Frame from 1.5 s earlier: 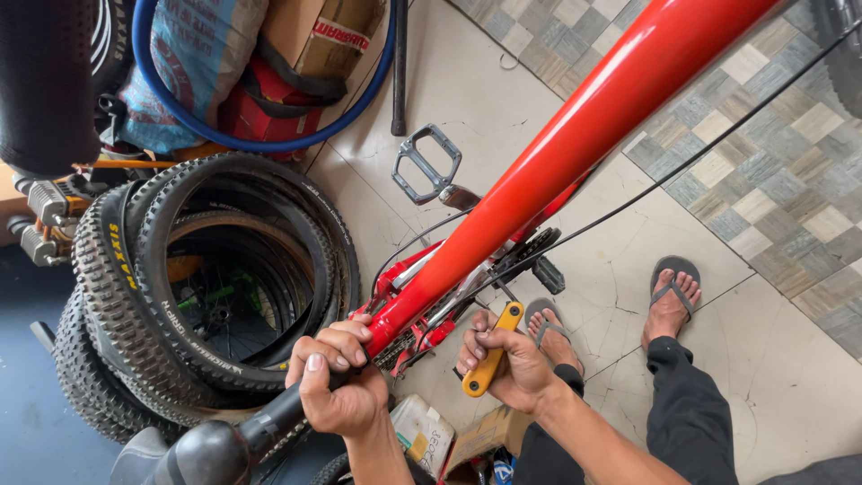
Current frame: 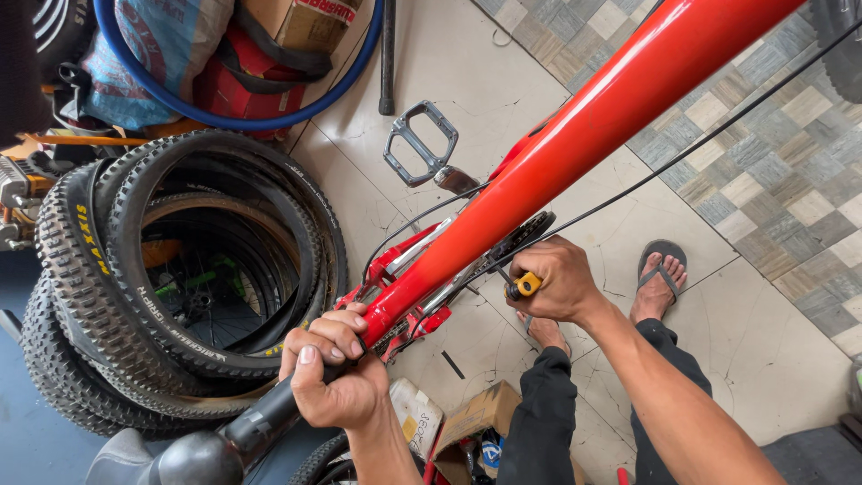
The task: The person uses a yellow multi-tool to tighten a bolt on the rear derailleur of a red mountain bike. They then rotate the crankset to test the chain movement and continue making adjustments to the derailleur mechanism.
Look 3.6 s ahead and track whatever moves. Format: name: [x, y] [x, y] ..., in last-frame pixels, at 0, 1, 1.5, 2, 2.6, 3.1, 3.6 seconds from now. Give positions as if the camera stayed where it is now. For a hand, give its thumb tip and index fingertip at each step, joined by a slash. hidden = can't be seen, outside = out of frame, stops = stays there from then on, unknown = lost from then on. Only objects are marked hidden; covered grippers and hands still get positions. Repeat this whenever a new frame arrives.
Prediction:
yellow folding multi-tool: [525, 286] [527, 285] [526, 291] [526, 288] [524, 290] [522, 295] [620, 291]
red mountain bike: [478, 229] [481, 227] [479, 227] [479, 231] [485, 227] [484, 221] [492, 214]
right hand: [512, 294]/[523, 282] [497, 299]/[514, 289] [499, 291]/[521, 295] [495, 295]/[509, 301] [490, 296]/[507, 299] [497, 294]/[514, 296] [591, 289]/[605, 290]

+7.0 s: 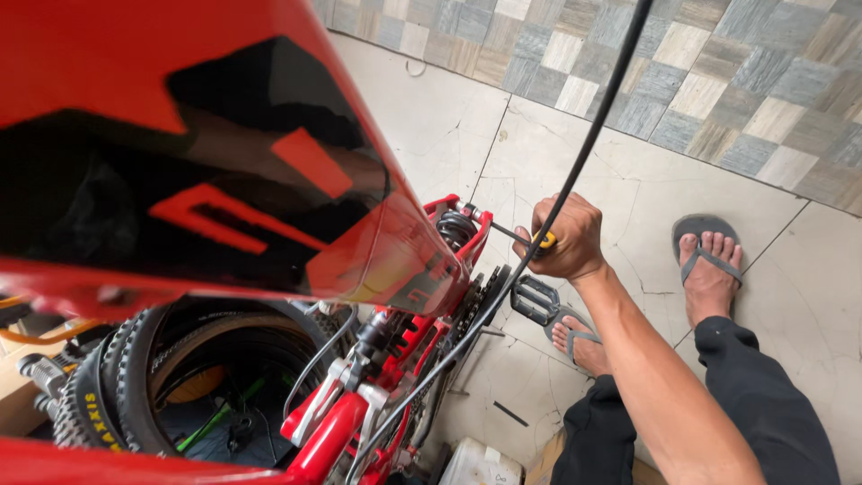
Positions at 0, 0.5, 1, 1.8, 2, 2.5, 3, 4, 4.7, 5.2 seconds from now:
yellow folding multi-tool: [541, 242] [542, 241] [533, 230] [414, 412] [398, 428] [397, 423] [419, 394] [425, 391] [449, 379] [443, 385]
red mountain bike: hidden hidden [259, 281] outside outside outside outside outside outside outside
right hand: [519, 229]/[546, 237] [522, 241]/[545, 239] [505, 245]/[530, 232] [382, 423]/[403, 407] [368, 426]/[385, 414] [369, 422]/[386, 413] [392, 408]/[406, 405] [395, 411]/[403, 399] [415, 399]/[425, 395] [407, 401]/[415, 397]

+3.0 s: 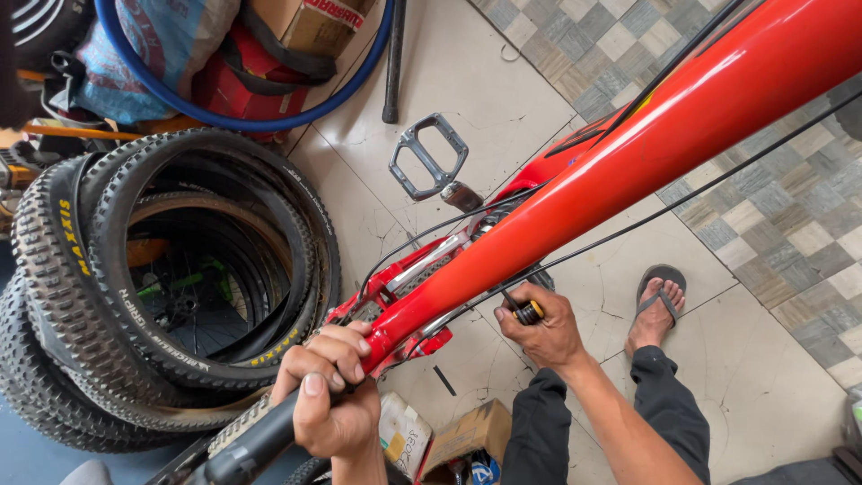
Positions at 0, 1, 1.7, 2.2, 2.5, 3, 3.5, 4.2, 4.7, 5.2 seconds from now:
yellow folding multi-tool: [528, 311] [532, 311] [534, 313] [526, 317] [524, 317] [542, 325] outside outside hidden hidden
red mountain bike: [501, 253] [522, 242] [515, 237] [514, 246] [507, 280] [488, 380] [533, 362] [575, 321] [575, 321] [543, 431]
left hand: [316, 382]/[329, 385] [326, 376]/[339, 379] [332, 368]/[341, 377] [324, 376]/[337, 381] [327, 374]/[339, 380] [338, 377]/[347, 382] [365, 370]/[351, 342] [587, 442]/[574, 412] outside outside
right hand: [499, 315]/[511, 316] [499, 318]/[506, 312] [499, 320]/[505, 320] [490, 319]/[494, 319] [493, 322]/[499, 307] [521, 323]/[532, 325] outside outside outside [530, 469]/[525, 414]

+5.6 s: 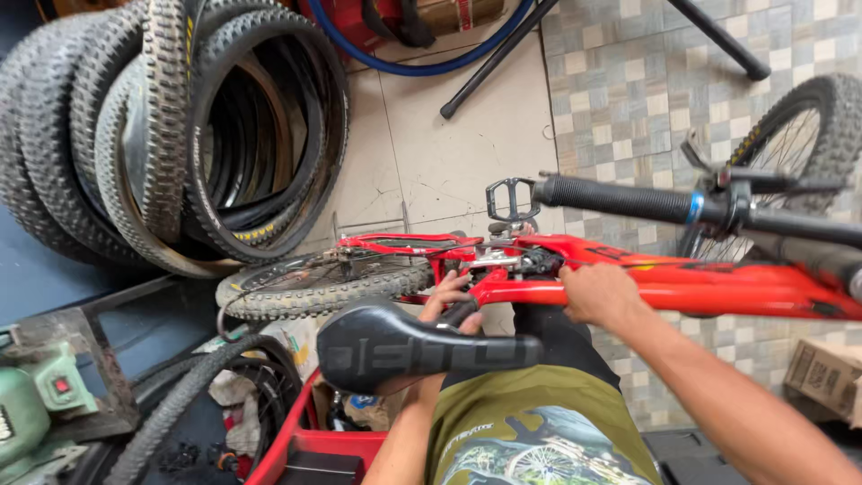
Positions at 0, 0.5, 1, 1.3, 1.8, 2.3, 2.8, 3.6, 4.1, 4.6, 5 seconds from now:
red mountain bike: [559, 280] [552, 267] [552, 262] stops
left hand: [478, 319]/[466, 304] [465, 305]/[461, 317] [463, 297]/[461, 309] [464, 296]/[460, 308] [465, 300]/[461, 312] [464, 302]/[462, 315] [465, 302]/[463, 314] [467, 300]/[463, 312] [469, 300]/[463, 312] [470, 298]/[461, 310] [470, 293]/[462, 304]
right hand: [567, 315]/[574, 284] [572, 300]/[573, 279] [574, 290]/[574, 268] [572, 291]/[574, 270] [577, 291]/[578, 272] stops

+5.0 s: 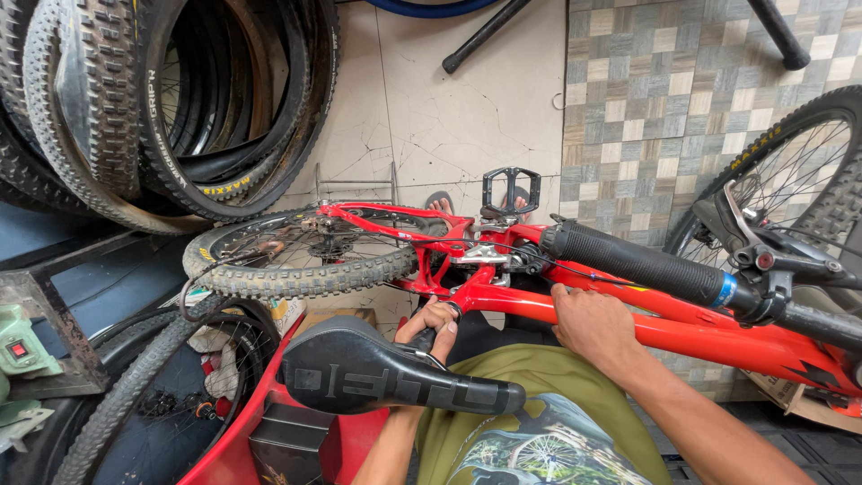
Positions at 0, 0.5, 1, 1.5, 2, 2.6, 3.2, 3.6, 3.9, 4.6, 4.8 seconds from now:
red mountain bike: [547, 290] [548, 270] [548, 258] [545, 256] [542, 257] [544, 252] stops
left hand: [455, 321]/[445, 332] [462, 309]/[452, 319] [472, 308]/[461, 317] [474, 310]/[460, 318] [473, 313]/[461, 318] [476, 310]/[462, 315] [475, 309]/[462, 316] [476, 307]/[462, 315] stops

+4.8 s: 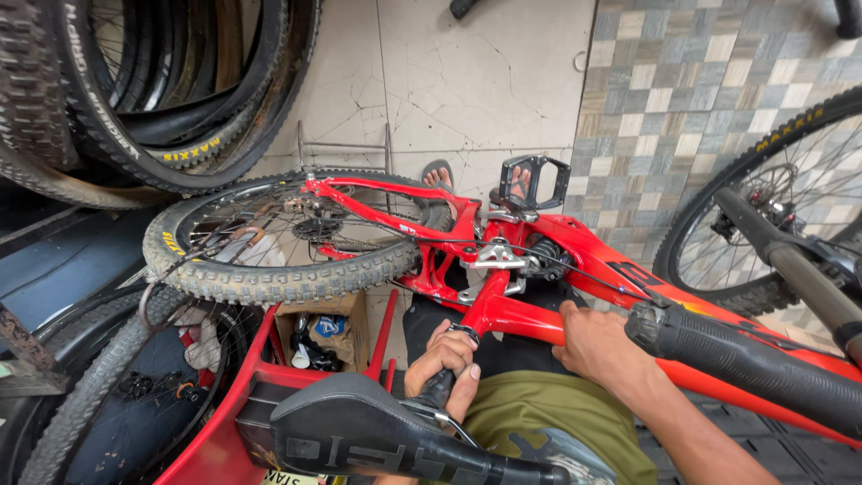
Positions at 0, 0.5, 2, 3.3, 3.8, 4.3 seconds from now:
red mountain bike: [555, 294] [556, 294] [553, 294] [547, 293] [543, 298] [585, 298]
left hand: [477, 368]/[462, 378] [474, 364]/[460, 374] [471, 354]/[457, 364] [467, 345]/[452, 356] [468, 351]/[451, 358] [493, 341]/[479, 343]
right hand: [557, 352]/[575, 322] [556, 348]/[574, 320] [549, 347]/[568, 319] [540, 335]/[559, 309] [540, 333]/[559, 308] [571, 326]/[589, 292]

